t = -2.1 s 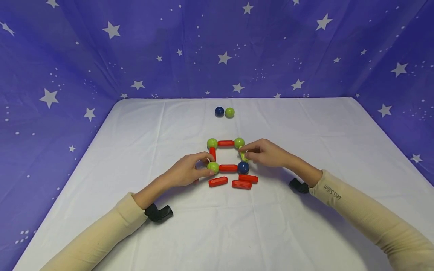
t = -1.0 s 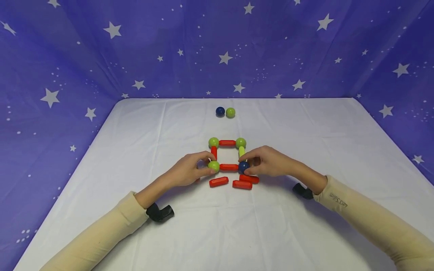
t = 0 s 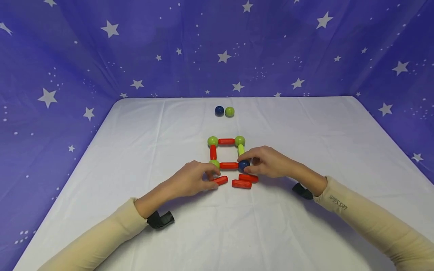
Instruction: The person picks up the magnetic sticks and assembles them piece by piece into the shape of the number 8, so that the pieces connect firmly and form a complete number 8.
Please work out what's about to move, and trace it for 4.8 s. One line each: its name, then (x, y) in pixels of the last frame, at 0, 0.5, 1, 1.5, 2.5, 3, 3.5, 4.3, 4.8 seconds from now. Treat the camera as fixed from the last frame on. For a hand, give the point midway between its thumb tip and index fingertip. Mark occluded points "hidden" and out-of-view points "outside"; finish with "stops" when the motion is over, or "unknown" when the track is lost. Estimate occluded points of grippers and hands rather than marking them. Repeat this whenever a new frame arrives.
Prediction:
red magnetic stick: (220, 181) (209, 174) (206, 174) (215, 181) stops
blue magnetic ball: (219, 111) (219, 111) (219, 111) (219, 111) (219, 111) (219, 111) (221, 112) (208, 136) (213, 183)
left hand: (217, 185) (207, 177) (205, 176) (216, 183) (211, 140) (219, 109) (221, 112) (209, 135) (213, 184)

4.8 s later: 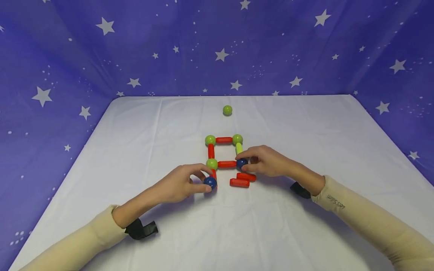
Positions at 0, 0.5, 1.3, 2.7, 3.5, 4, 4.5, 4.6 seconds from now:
blue magnetic ball: (210, 183) (216, 197) stops
red magnetic stick: (239, 183) (239, 183) (239, 183) (239, 183) (239, 183) (239, 184) (232, 195) (231, 195)
left hand: (211, 183) (216, 198) stops
right hand: (238, 167) (238, 167) (238, 167) (238, 167) (240, 185) (239, 190) (234, 198) (233, 198)

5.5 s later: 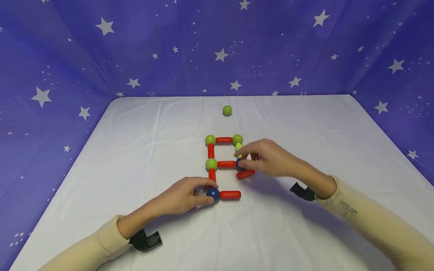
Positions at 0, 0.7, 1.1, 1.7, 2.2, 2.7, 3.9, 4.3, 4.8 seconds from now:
green magnetic ball: (227, 111) (227, 111) (226, 110) (230, 109) (239, 130) (247, 176) (249, 192) stops
right hand: (236, 163) (227, 107) (226, 108) (230, 108) (238, 131) (245, 178) (247, 180) (247, 177) (244, 179)

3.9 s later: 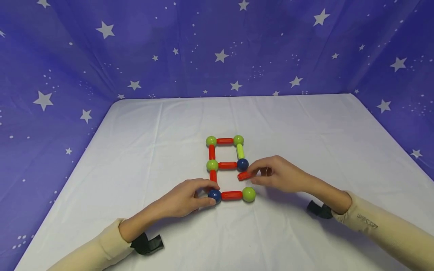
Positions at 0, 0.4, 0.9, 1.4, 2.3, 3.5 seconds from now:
red magnetic stick: (246, 175) (246, 175) (246, 178) (247, 179) (257, 183) (248, 176)

